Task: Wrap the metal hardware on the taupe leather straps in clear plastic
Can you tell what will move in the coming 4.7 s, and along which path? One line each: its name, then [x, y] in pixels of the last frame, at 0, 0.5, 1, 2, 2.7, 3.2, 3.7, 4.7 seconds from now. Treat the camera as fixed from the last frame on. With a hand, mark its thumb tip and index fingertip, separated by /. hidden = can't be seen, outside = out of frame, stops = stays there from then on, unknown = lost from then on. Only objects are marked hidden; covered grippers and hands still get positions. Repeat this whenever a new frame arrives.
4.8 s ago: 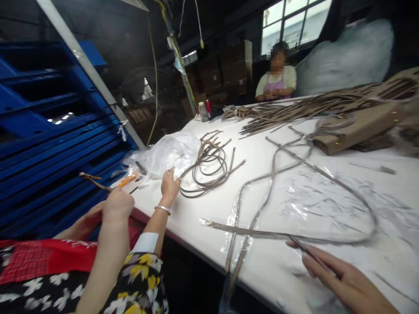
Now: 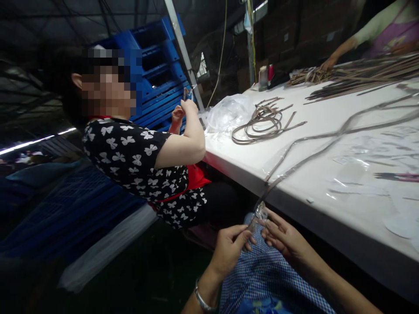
taupe leather strap in clear plastic sleeve: [256, 219] [260, 217] [263, 243] [244, 225] [235, 242] [237, 225] [246, 222] [247, 221]
left hand: [250, 229]/[257, 236] [256, 233]/[256, 228] [237, 239]/[247, 236] [240, 244]/[245, 244] [223, 238]/[229, 254] [232, 259]/[237, 260] [232, 220]/[238, 213] [239, 232]/[246, 241]
right hand: [264, 220]/[258, 207] [252, 231]/[248, 238] [273, 213]/[254, 217] [254, 233]/[242, 221] [249, 247]/[240, 243] [251, 211]/[247, 209] [256, 232]/[256, 245] [251, 228]/[241, 226]

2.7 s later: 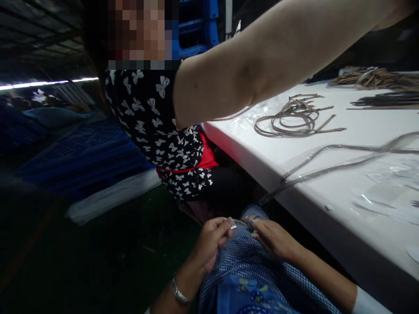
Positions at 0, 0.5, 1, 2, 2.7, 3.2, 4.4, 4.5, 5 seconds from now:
taupe leather strap in clear plastic sleeve: [241, 224] [247, 210] [265, 209] [260, 209] [245, 221] [248, 223] [250, 229] [253, 232] [260, 231]
left hand: [233, 218]/[235, 233] [235, 238]/[237, 240] [247, 204]/[255, 199] [252, 217]/[255, 227] [236, 212]/[238, 216] [244, 223]/[250, 215] [229, 217]/[232, 211] [240, 234]/[246, 222] [243, 227]/[248, 208]
right hand: [252, 233]/[243, 227] [267, 201]/[261, 198] [276, 221]/[275, 233] [262, 217]/[251, 212] [252, 226]/[256, 238] [257, 226]/[251, 240] [257, 230]/[257, 244] [258, 232]/[257, 244] [267, 232]/[267, 244]

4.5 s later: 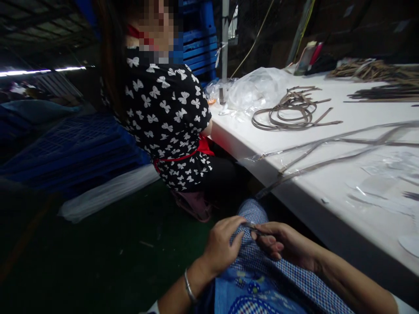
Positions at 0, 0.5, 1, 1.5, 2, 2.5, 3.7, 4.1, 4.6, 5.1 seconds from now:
taupe leather strap in clear plastic sleeve: [251, 227] [258, 225] [271, 211] [270, 202] [260, 226] [283, 191] [263, 244] [274, 241] [283, 224] [295, 196]
left hand: [238, 229]/[244, 217] [241, 223]/[246, 203] [255, 214]/[263, 212] [260, 218]/[265, 234] [243, 221]/[249, 208] [266, 227]/[269, 229] [240, 224]/[250, 218] [244, 234]/[254, 214] [251, 205]/[259, 198] [284, 216]/[287, 233]
right hand: [256, 226]/[255, 238] [266, 227]/[265, 239] [283, 208]/[266, 215] [266, 214]/[256, 200] [263, 221]/[260, 240] [285, 194]/[275, 172] [265, 248]/[269, 265] [281, 238]/[272, 256] [300, 239]/[273, 239] [289, 207]/[281, 187]

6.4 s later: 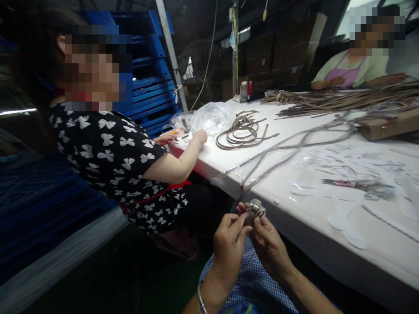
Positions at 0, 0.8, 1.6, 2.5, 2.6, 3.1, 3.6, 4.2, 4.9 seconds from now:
taupe leather strap in clear plastic sleeve: [253, 212] [286, 182] [276, 177] [271, 184] [271, 184] [266, 182] [265, 180] [273, 186] [274, 187]
left hand: [247, 227]/[249, 215] [277, 195]/[282, 183] [272, 186]/[270, 177] [271, 193]/[282, 187] [270, 192]/[281, 186] [271, 196]/[283, 188] [266, 195]/[275, 188] [262, 192]/[276, 188] [262, 192]/[277, 188]
right hand: [255, 216]/[248, 205] [294, 187]/[282, 174] [283, 178]/[269, 171] [286, 197]/[279, 182] [284, 198]/[276, 184] [272, 180]/[263, 174] [271, 185]/[265, 173] [407, 193]/[415, 193] [395, 186]/[397, 175]

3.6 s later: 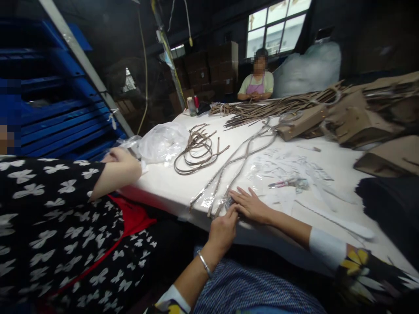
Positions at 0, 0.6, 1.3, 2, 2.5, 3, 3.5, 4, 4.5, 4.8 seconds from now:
taupe leather strap in clear plastic sleeve: [228, 203] [237, 207] [237, 207] [238, 206] [240, 205] [244, 185] [253, 187] [256, 190] [249, 186] [248, 186]
white paper tie strip: hidden hidden hidden [309, 192] [275, 201] [264, 204] [262, 201] [263, 203] [260, 205] [256, 192]
left hand: [233, 220]/[239, 209] [229, 217]/[239, 208] [229, 217]/[240, 208] [232, 215]/[241, 209] [236, 211]/[242, 205] [246, 188]/[246, 190] [251, 189]/[252, 185] [255, 193]/[257, 189] [254, 193]/[253, 190] [252, 191]/[250, 190]
right hand: [234, 208]/[227, 196] [314, 182]/[317, 181] [307, 180]/[306, 170] [306, 178]/[300, 174] [282, 190]/[279, 186] [260, 198]/[261, 197] [258, 192]/[253, 188] [260, 195]/[259, 192] [263, 195]/[260, 189] [263, 196]/[260, 195]

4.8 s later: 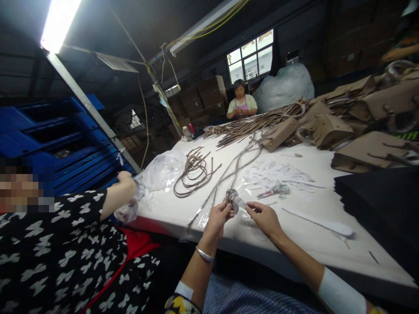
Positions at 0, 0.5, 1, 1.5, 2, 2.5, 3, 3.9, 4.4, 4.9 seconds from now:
taupe leather strap in clear plastic sleeve: [232, 200] [241, 203] [245, 209] [245, 206] [240, 214] [240, 218] [239, 218] [237, 219] stops
white paper tie strip: [240, 204] [244, 213] [254, 235] [253, 233] [248, 237] [250, 240] [244, 225] [239, 221] [238, 217] [240, 215]
left hand: [234, 203]/[235, 203] [241, 210]/[242, 203] [241, 214]/[245, 204] [242, 211]/[230, 196] [237, 217]/[237, 211] [237, 227]/[241, 221] [239, 227]/[241, 221] [236, 220]/[238, 216] [235, 218]/[237, 213] [237, 218]/[237, 212]
right hand: [246, 207]/[245, 206] [241, 208]/[241, 213] [244, 212]/[240, 213] [243, 212]/[241, 212] [238, 217]/[237, 218] [244, 230]/[244, 218] [249, 229]/[243, 225] [238, 220]/[243, 230] [239, 219]/[243, 226] [242, 219]/[238, 216]

